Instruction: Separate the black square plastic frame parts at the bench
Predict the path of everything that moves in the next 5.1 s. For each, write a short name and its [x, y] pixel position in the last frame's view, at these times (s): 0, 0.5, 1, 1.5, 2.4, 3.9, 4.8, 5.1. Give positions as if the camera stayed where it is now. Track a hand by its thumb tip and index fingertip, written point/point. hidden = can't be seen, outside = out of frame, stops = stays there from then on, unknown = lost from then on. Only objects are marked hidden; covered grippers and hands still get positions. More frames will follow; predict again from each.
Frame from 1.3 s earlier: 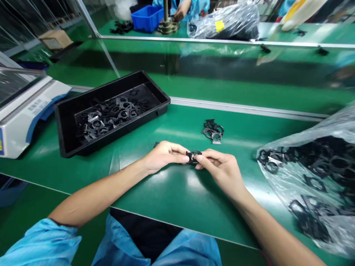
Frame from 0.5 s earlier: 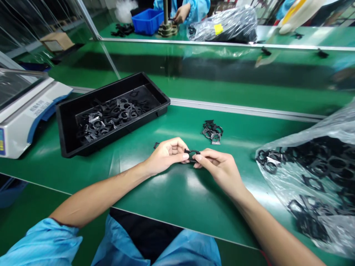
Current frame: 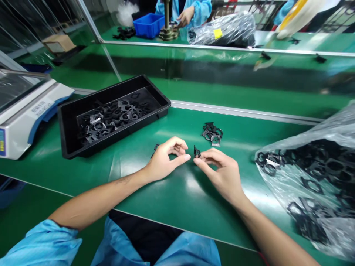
left hand: [192, 157]/[187, 149] [193, 156]/[190, 150] [191, 158]/[190, 158] [191, 154]/[185, 152] [191, 154]/[185, 155] [193, 157]/[187, 150] [193, 160]/[188, 157] [193, 157]/[188, 156]
right hand: [194, 157]/[196, 161] [195, 156]/[194, 153] [191, 161]/[190, 161] [191, 163]/[190, 164] [192, 163]/[190, 165] [194, 159]/[192, 165] [194, 158]/[198, 169] [195, 156]/[198, 168]

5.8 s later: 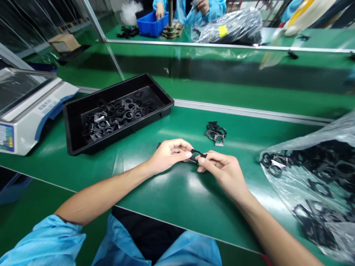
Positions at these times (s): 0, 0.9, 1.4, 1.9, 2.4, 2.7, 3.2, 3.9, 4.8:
black plastic frame assembly: [196, 157] [194, 155] [196, 155] [197, 152] [197, 157] [191, 159] [193, 165] [146, 101] hidden
black plastic ring bracket: hidden hidden hidden hidden hidden hidden hidden [217, 135] [207, 153]
left hand: [196, 155]/[190, 152] [195, 152]/[188, 151] [194, 151]/[189, 150] [193, 150]/[191, 149] [194, 159]/[196, 156] [198, 166]/[196, 150] [200, 171]/[193, 162] [150, 105]/[149, 100] [163, 142]/[163, 146]
right hand: [195, 157]/[201, 168] [202, 151]/[201, 154] [200, 151]/[200, 154] [202, 152]/[199, 149] [195, 158]/[199, 152] [194, 160]/[194, 157] [191, 161]/[189, 161] [222, 141]/[217, 137] [208, 150]/[204, 149]

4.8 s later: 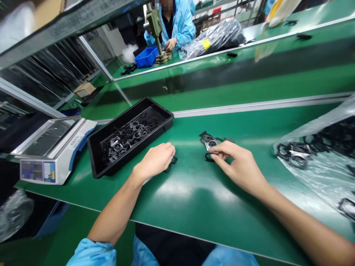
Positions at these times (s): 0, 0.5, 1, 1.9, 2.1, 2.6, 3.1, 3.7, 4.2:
thin black square frame: [174, 160] [191, 154] [193, 160] [200, 169] [197, 162] [199, 163] [201, 164] [201, 163] [198, 160]
black plastic ring bracket: [211, 156] [204, 165] [206, 158] [204, 163] [205, 160] [201, 162] [204, 163] [202, 163] [200, 161]
left hand: [169, 154]/[170, 158] [190, 154]/[192, 154] [197, 158]/[193, 159] [202, 168]/[200, 168] [198, 160]/[194, 161] [200, 165]/[199, 165] [201, 167]/[203, 164] [198, 166]/[203, 164] [199, 164]/[196, 157]
right hand: [211, 153]/[208, 153] [206, 160]/[206, 162] [208, 161]/[205, 166] [201, 158]/[207, 165] [204, 152]/[210, 159] [201, 157]/[206, 164] [199, 161]/[204, 167] [199, 160]/[203, 166] [200, 162]/[201, 165]

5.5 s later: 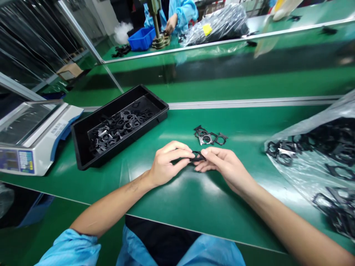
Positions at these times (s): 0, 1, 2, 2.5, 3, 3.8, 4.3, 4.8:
left hand: [190, 157]/[194, 158] [192, 154]/[190, 155] [193, 154]/[187, 152] [194, 156]/[189, 154] [195, 164]/[190, 161] [191, 163]/[191, 160] [193, 164]/[192, 161] [195, 156]/[193, 154]
right hand: [198, 150]/[198, 157] [197, 156]/[195, 159] [198, 154]/[196, 156] [198, 154]/[197, 158] [197, 158]/[201, 160] [196, 161]/[199, 161] [195, 160]/[199, 162] [198, 152]/[200, 157]

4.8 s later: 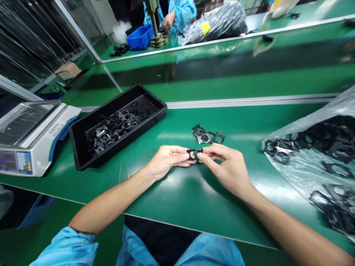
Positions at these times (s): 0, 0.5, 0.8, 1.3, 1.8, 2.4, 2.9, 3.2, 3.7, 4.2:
left hand: [193, 154]/[191, 152] [193, 154]/[189, 154] [192, 157]/[192, 149] [192, 151]/[183, 150] [193, 154]/[187, 151] [192, 153]/[188, 151] [193, 156]/[191, 154] [193, 156]/[192, 154] [191, 159]/[190, 156] [192, 152]/[186, 151]
right hand: [196, 151]/[198, 156] [196, 151]/[195, 153] [197, 151]/[190, 153] [191, 154]/[193, 150] [191, 156]/[193, 158] [191, 159]/[194, 164] [193, 157]/[197, 161] [192, 157]/[196, 161] [193, 157]/[196, 162] [192, 155]/[196, 154]

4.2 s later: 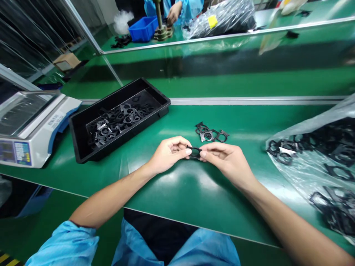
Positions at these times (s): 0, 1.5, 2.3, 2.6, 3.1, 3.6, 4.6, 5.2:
thin black square frame: hidden hidden [159, 156] [164, 157] [179, 162] [191, 151] [196, 155] [196, 151]
black plastic ring bracket: [207, 136] [207, 136] [207, 140] [203, 142] [199, 150] [196, 151] [199, 154] [199, 152]
left hand: [196, 150]/[189, 148] [190, 153]/[188, 153] [157, 152]/[158, 152] [161, 154]/[161, 155] [179, 156]/[175, 159] [190, 151]/[191, 151] [194, 157]/[199, 152] [191, 151]/[192, 152]
right hand: [197, 153]/[200, 152] [197, 157]/[197, 147] [210, 144]/[205, 144] [209, 145]/[205, 146] [198, 148]/[200, 145] [197, 160]/[195, 146] [196, 157]/[195, 147] [198, 153]/[203, 152]

